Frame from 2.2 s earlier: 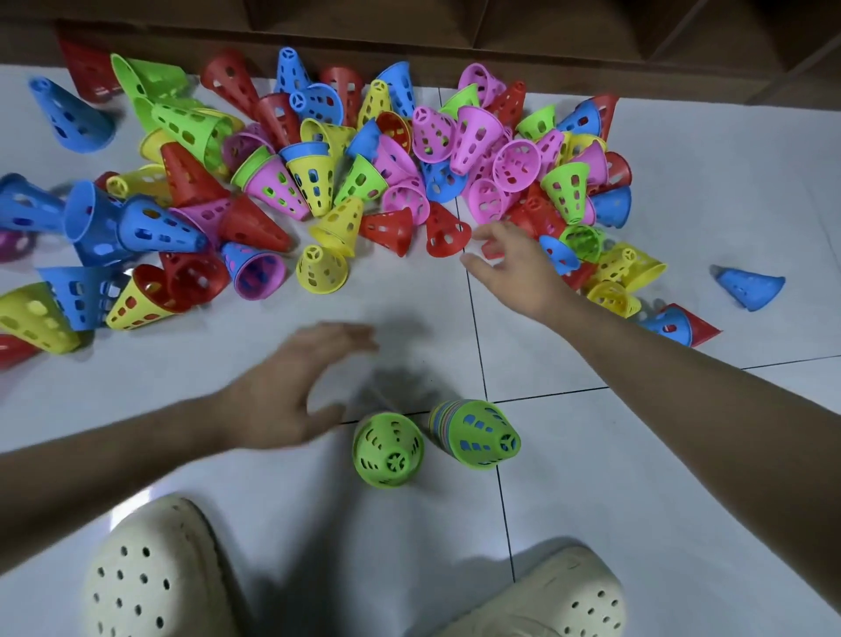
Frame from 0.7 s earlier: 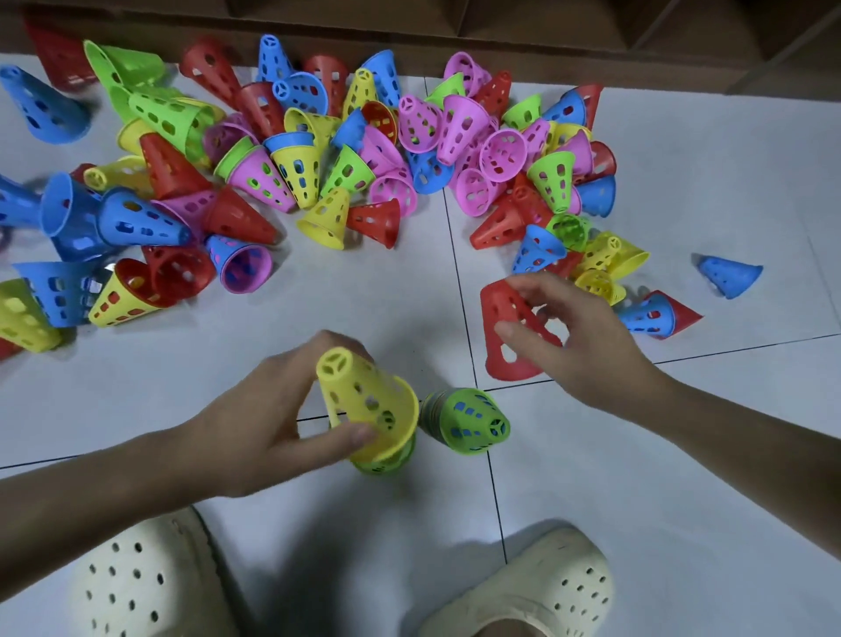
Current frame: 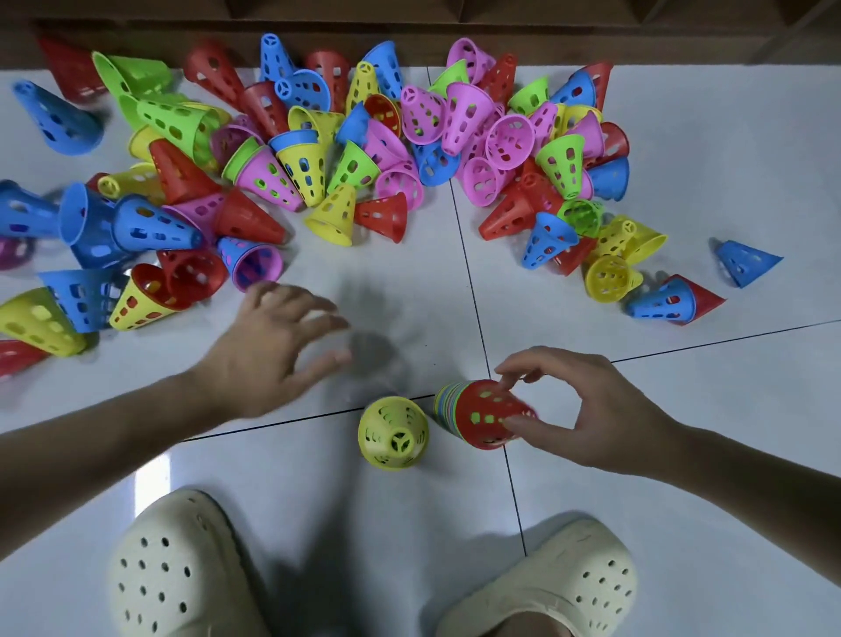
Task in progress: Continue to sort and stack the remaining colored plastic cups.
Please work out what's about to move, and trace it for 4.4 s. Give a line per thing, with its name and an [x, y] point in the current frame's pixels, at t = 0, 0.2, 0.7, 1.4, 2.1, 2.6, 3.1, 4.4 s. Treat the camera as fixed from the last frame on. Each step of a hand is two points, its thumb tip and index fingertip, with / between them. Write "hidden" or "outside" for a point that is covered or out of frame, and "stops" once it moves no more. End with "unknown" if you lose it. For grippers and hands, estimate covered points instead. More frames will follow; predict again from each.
blue perforated plastic cup: [234, 253] [253, 276] [291, 319] [291, 314] [384, 421] [393, 435] [393, 435] hidden
pink perforated plastic cup: [258, 267] [258, 267] [261, 335] [314, 340] [314, 340] [314, 340] [330, 346] [412, 452]
red perforated plastic cup: [384, 217] [384, 217] [384, 217] [412, 261] [500, 321] [506, 409] [484, 414] [484, 414]
blue perforated plastic cup: [548, 239] [548, 239] [548, 239] [548, 239] [548, 239] [548, 239] [548, 239] [503, 309]
left hand: [346, 352]/[345, 328] [270, 274]/[254, 248] [297, 312]/[275, 287] [305, 331]/[291, 309] [391, 448]/[389, 388] [390, 427]/[404, 378] [349, 341]/[313, 340] [379, 445]/[395, 394]
right hand: [509, 419]/[500, 379] [479, 348]/[480, 345] [387, 238]/[399, 190] [421, 279]/[433, 259] [486, 362]/[501, 293] [515, 461]/[508, 382] [542, 294]/[563, 281] [506, 335]/[514, 302]

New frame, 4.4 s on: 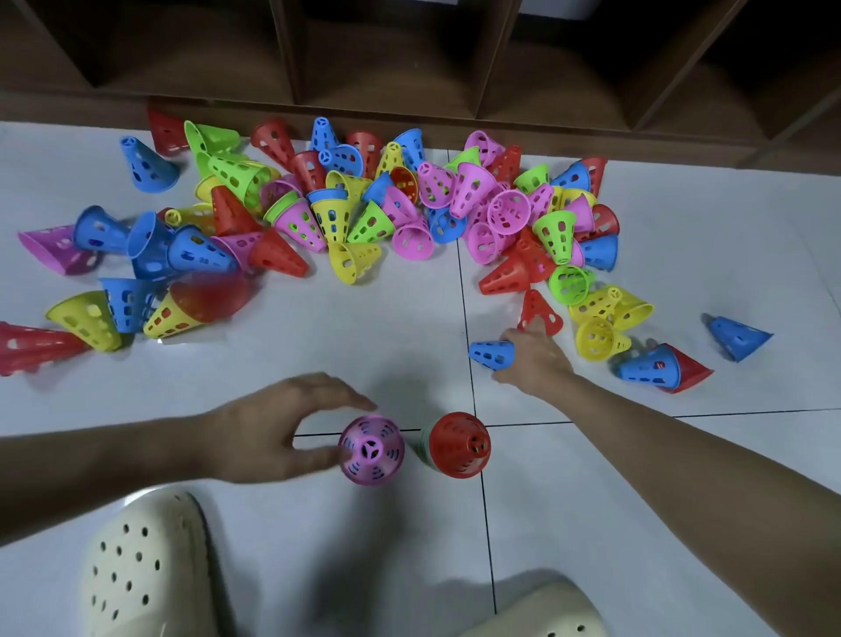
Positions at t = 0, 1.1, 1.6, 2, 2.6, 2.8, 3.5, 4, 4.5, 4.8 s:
blue perforated plastic cup: [493, 355] [459, 439] [452, 424] [451, 419] [442, 418] stops
red perforated plastic cup: [277, 255] [277, 255] [271, 294] [375, 411] [375, 452] stops
yellow perforated plastic cup: [353, 261] [353, 261] [353, 261] [353, 261] [353, 261] [353, 261] [394, 306] [420, 319] [478, 348] [459, 424]
pink perforated plastic cup: [239, 247] [239, 247] [239, 247] [239, 247] [239, 247] [239, 247] [241, 272] [261, 318] [308, 330] [338, 418]
left hand: [352, 449]/[375, 407] [263, 266]/[294, 238] [265, 301]/[270, 273] [373, 425]/[374, 372] [319, 358]/[324, 340] [250, 316]/[251, 269] [258, 280]/[234, 255] [283, 328]/[268, 316] [319, 305]/[314, 327] [355, 404]/[364, 387]
right hand: [493, 379]/[504, 351] [456, 467]/[460, 414] [449, 451]/[452, 394] [447, 445]/[453, 392] [457, 366]/[454, 332] [408, 299]/[412, 276] [376, 299]/[392, 280] [402, 309]/[412, 305] [466, 341]/[464, 305] [465, 436]/[465, 397]

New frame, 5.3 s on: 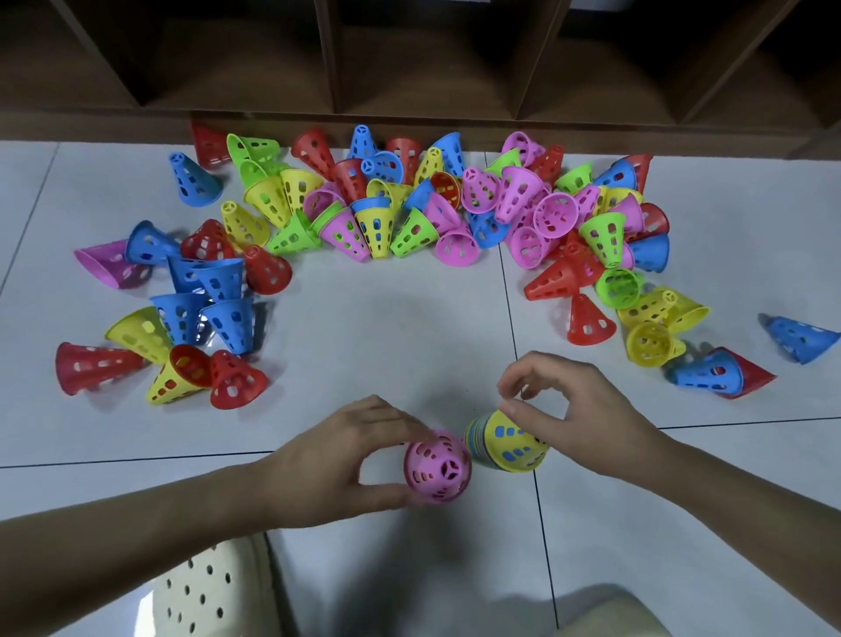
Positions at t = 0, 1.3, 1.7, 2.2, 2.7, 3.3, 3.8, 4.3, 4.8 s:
yellow perforated plastic cup: [173, 381] [184, 385] [224, 373] [324, 385] [421, 463] [432, 462] stops
red perforated plastic cup: [192, 365] [199, 376] [256, 369] [283, 364] [283, 364] [283, 364] [283, 364] [296, 375] [372, 367]
red perforated plastic cup: [236, 381] [228, 372] [302, 332] [456, 308] [541, 406] [515, 437] stops
blue perforated plastic cup: [230, 324] [230, 324] [230, 324] [230, 324] [230, 324] [230, 324] [230, 324] [229, 356] [250, 364]
left hand: [425, 491]/[439, 435] [216, 399]/[195, 376] [246, 382]/[230, 363] [341, 400]/[332, 373] [428, 493]/[419, 432] [365, 459]/[370, 401] [226, 367]/[219, 302] [210, 371]/[228, 315] [255, 389]/[226, 360]
right hand: [503, 405]/[504, 395] [215, 382]/[241, 377] [294, 343]/[311, 337] [443, 338]/[453, 299] [543, 441]/[526, 379] [521, 446]/[509, 404] [327, 368]/[309, 336] [311, 383]/[288, 367] [376, 376]/[361, 352]

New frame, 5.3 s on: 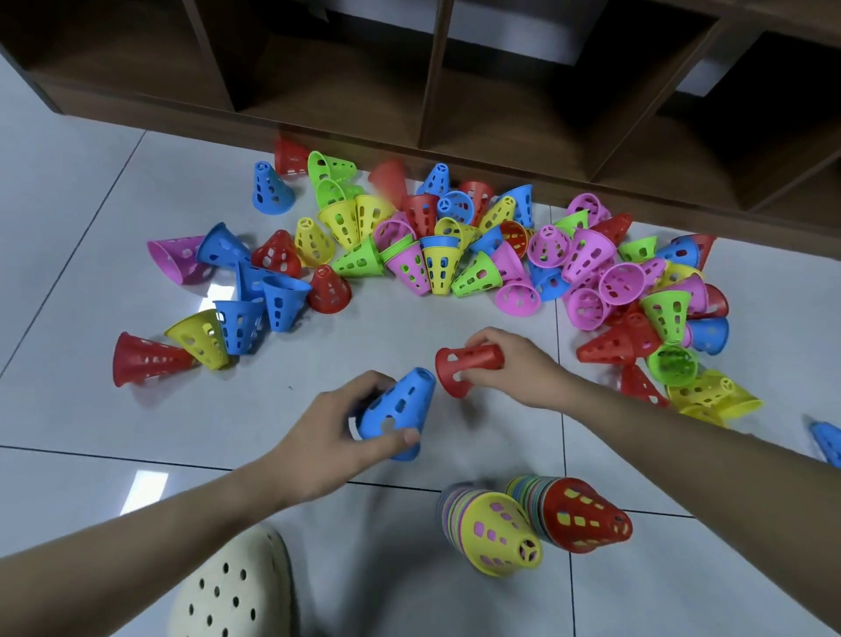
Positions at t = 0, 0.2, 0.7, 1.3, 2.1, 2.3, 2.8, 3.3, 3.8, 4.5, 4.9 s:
red perforated plastic cup: [467, 366] [515, 373] [631, 470] [574, 515] [574, 515] [574, 515] [574, 515] [574, 515] [574, 515] [574, 515] hidden
blue perforated plastic cup: [398, 412] [443, 444] [508, 544] [503, 536] [503, 536] [503, 536] [503, 536] [503, 536] [503, 536] hidden hidden
blue perforated plastic cup: [239, 324] [239, 324] [239, 324] [239, 324] [239, 324] [253, 315] [254, 356] [320, 358] [487, 482] [508, 550] [502, 537]
blue perforated plastic cup: [284, 301] [284, 301] [284, 301] [284, 301] [284, 301] [284, 298] [320, 344] [401, 338] [599, 456] [600, 520] [584, 518]
left hand: [415, 435]/[400, 408] [461, 465]/[451, 425] [526, 579]/[523, 510] [454, 504]/[464, 470] [230, 366]/[237, 295] [227, 355]/[236, 289] [261, 373]/[250, 339] [326, 346]/[322, 348] [495, 480]/[497, 434] [524, 570]/[539, 526] [388, 450]/[396, 399]
right hand: [463, 378]/[468, 354] [509, 384]/[512, 354] [638, 507]/[628, 451] [622, 538]/[604, 489] [317, 327]/[294, 282] [305, 318]/[282, 276] [326, 346]/[320, 315] [388, 353]/[405, 339] [587, 478]/[576, 424] [608, 556]/[592, 490] [525, 457]/[511, 416]

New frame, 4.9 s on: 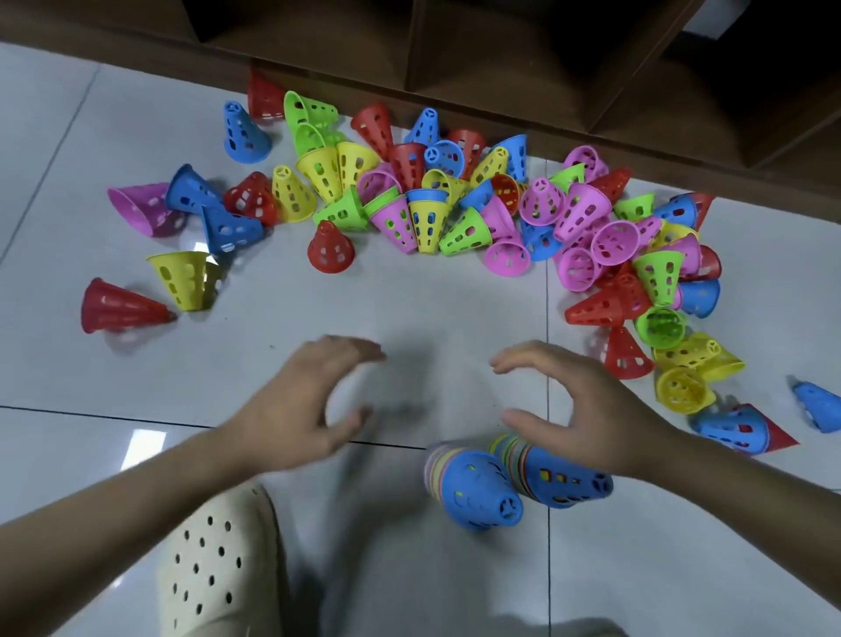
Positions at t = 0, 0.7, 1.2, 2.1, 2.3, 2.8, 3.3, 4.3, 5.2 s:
red perforated plastic cup: [121, 307] [131, 330] [158, 335] [366, 366] [441, 447] [481, 503] [473, 487] stops
yellow perforated plastic cup: [183, 278] [183, 278] [225, 278] [456, 301] [538, 375] [601, 468] [563, 472] stops
red perforated plastic cup: [330, 248] [330, 248] [330, 248] [330, 248] [330, 248] [330, 248] [330, 248] [389, 296] [428, 328]
pink perforated plastic cup: [506, 257] [506, 257] [506, 257] [506, 257] [506, 257] [506, 257] [506, 257] [505, 256] [509, 312]
left hand: [369, 408]/[378, 358] [157, 346]/[124, 290] [175, 355]/[141, 319] [378, 370]/[373, 353] [462, 477]/[464, 422] [507, 549]/[531, 479] [402, 396]/[405, 354] [389, 298]/[385, 277] [383, 217]/[415, 206]
right hand: [505, 416]/[494, 375] [229, 291]/[175, 252] [263, 276]/[238, 268] [441, 317]/[442, 271] [538, 397]/[525, 341] [610, 498]/[604, 446] [564, 417]/[565, 399] [505, 243]/[504, 231] [499, 325]/[504, 312]

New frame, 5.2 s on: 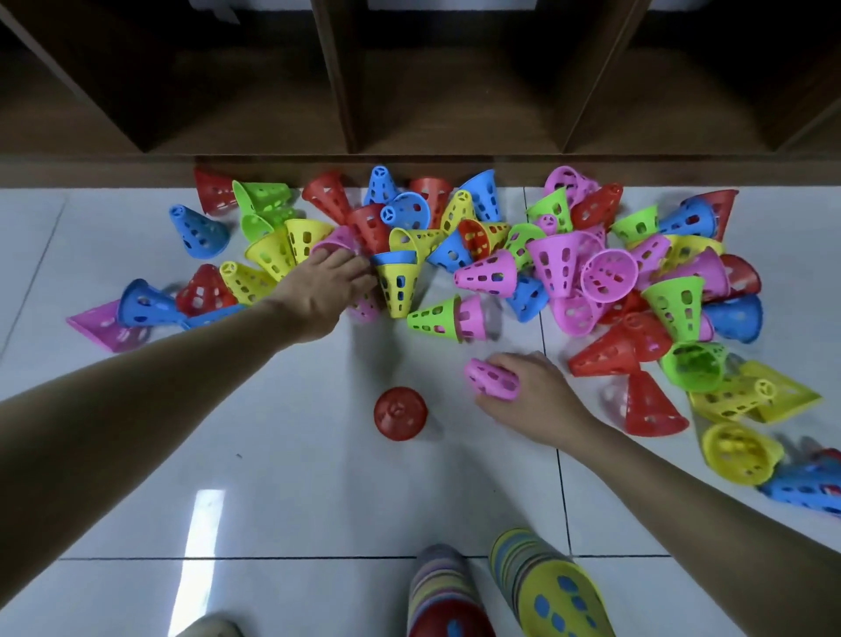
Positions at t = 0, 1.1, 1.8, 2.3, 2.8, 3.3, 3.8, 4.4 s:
pink perforated plastic cup: [493, 380] [451, 412] [451, 412] [451, 412] hidden hidden hidden hidden
pink perforated plastic cup: [364, 305] [379, 361] [383, 423] [383, 423] [383, 423] hidden hidden hidden
green perforated plastic cup: [435, 319] [426, 338] [441, 326] [449, 367] [462, 428] stops
green perforated plastic cup: [279, 313] [279, 313] [269, 396] [285, 397] [361, 388] [391, 434] stops
green perforated plastic cup: [323, 297] [323, 297] [323, 297] [323, 297] [323, 297] [323, 297] [311, 361] [299, 381]
pink perforated plastic cup: [470, 318] [450, 354] [461, 375] [487, 374] [513, 373] stops
left hand: [338, 293]/[373, 273] [399, 381]/[385, 354] [283, 356]/[272, 346] [296, 395]/[276, 411] [373, 405]/[353, 375] [394, 452]/[391, 414] [302, 419]/[315, 367] [266, 397]/[281, 379]
right hand: [479, 401]/[487, 380] [419, 367]/[424, 314] [429, 346]/[435, 312] [436, 384]/[439, 338] [466, 448]/[456, 410] [470, 449]/[456, 411] [465, 450]/[454, 410] [510, 383]/[524, 354]

